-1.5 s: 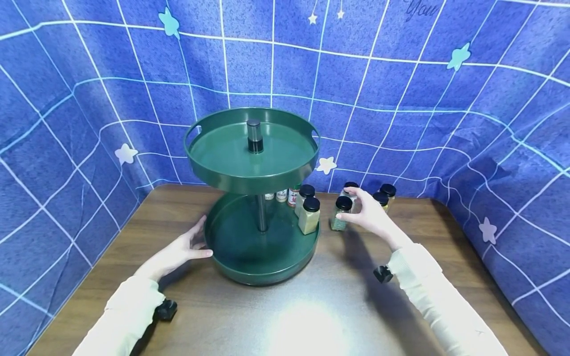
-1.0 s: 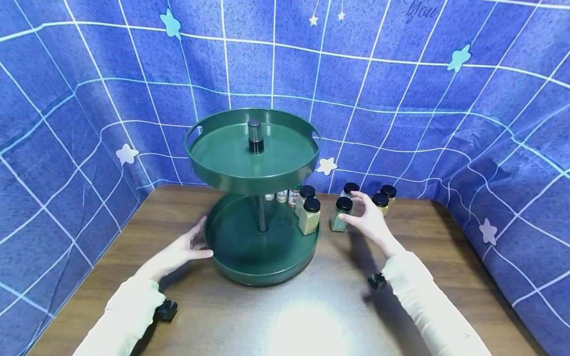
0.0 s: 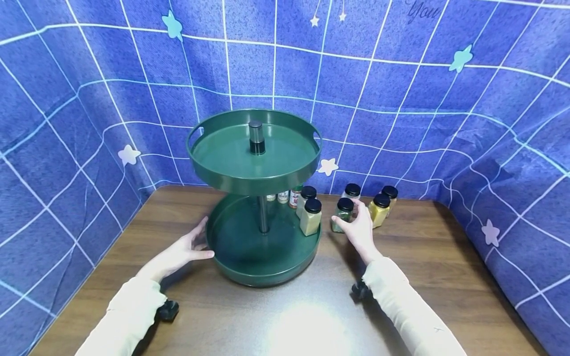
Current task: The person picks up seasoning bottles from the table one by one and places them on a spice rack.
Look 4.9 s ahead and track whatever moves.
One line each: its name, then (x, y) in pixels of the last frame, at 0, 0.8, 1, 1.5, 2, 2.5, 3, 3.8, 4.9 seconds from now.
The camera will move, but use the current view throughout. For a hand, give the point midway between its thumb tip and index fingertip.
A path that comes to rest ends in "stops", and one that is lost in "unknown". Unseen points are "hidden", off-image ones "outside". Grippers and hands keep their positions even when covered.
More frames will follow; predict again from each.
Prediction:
green herb jar with black lid: (342, 216) (343, 215) (343, 216) (341, 212) (342, 205) (347, 200) (341, 202) (319, 216) (308, 226)
right hand: (337, 209) (336, 210) (336, 210) (335, 205) (336, 198) (341, 192) (334, 196) (313, 209) (302, 218)

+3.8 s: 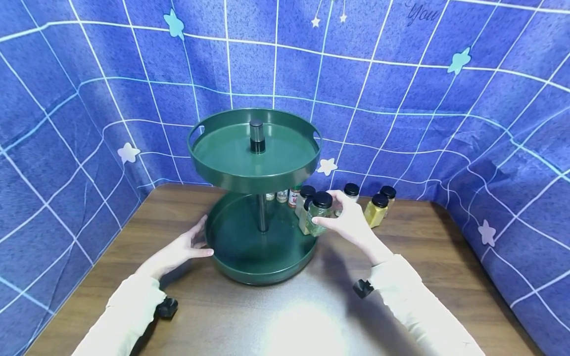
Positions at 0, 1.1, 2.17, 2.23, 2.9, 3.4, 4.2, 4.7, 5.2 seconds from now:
green herb jar with black lid: (319, 215) (307, 224) (306, 230) stops
right hand: (312, 208) (301, 217) (300, 225) (300, 225) (299, 227) (299, 228) (310, 226) (317, 233) (313, 247)

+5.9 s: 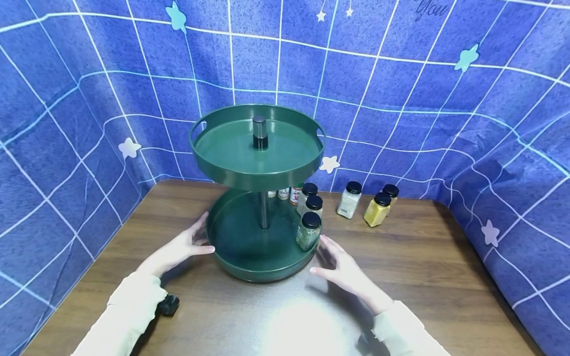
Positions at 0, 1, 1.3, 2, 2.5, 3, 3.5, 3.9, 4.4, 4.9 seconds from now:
right hand: (310, 252) (310, 249) (311, 247) (311, 242) (311, 239) (310, 239) (310, 247) (309, 251) (309, 249) (309, 244)

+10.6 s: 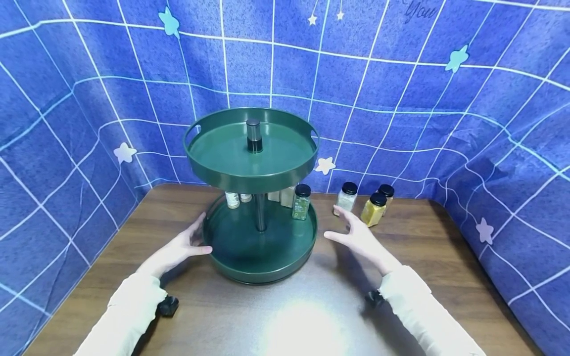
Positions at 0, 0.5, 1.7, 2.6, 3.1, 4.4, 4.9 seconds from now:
yellow spice jar with black lid: (374, 210) (374, 210) (374, 210) (372, 210) (372, 209) (367, 191) (352, 185)
right hand: (324, 219) (351, 197) (372, 200) (371, 205) (371, 205) (364, 183) (350, 178)

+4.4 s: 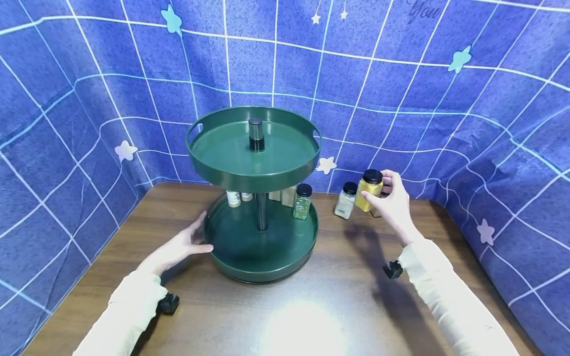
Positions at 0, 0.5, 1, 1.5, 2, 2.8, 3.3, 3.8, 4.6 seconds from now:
yellow spice jar with black lid: (369, 191) (355, 185) (336, 187) (318, 196) (309, 206) (308, 213) stops
right hand: (366, 183) (352, 177) (334, 179) (316, 190) (306, 200) (305, 208) (303, 211) (304, 211) (315, 201)

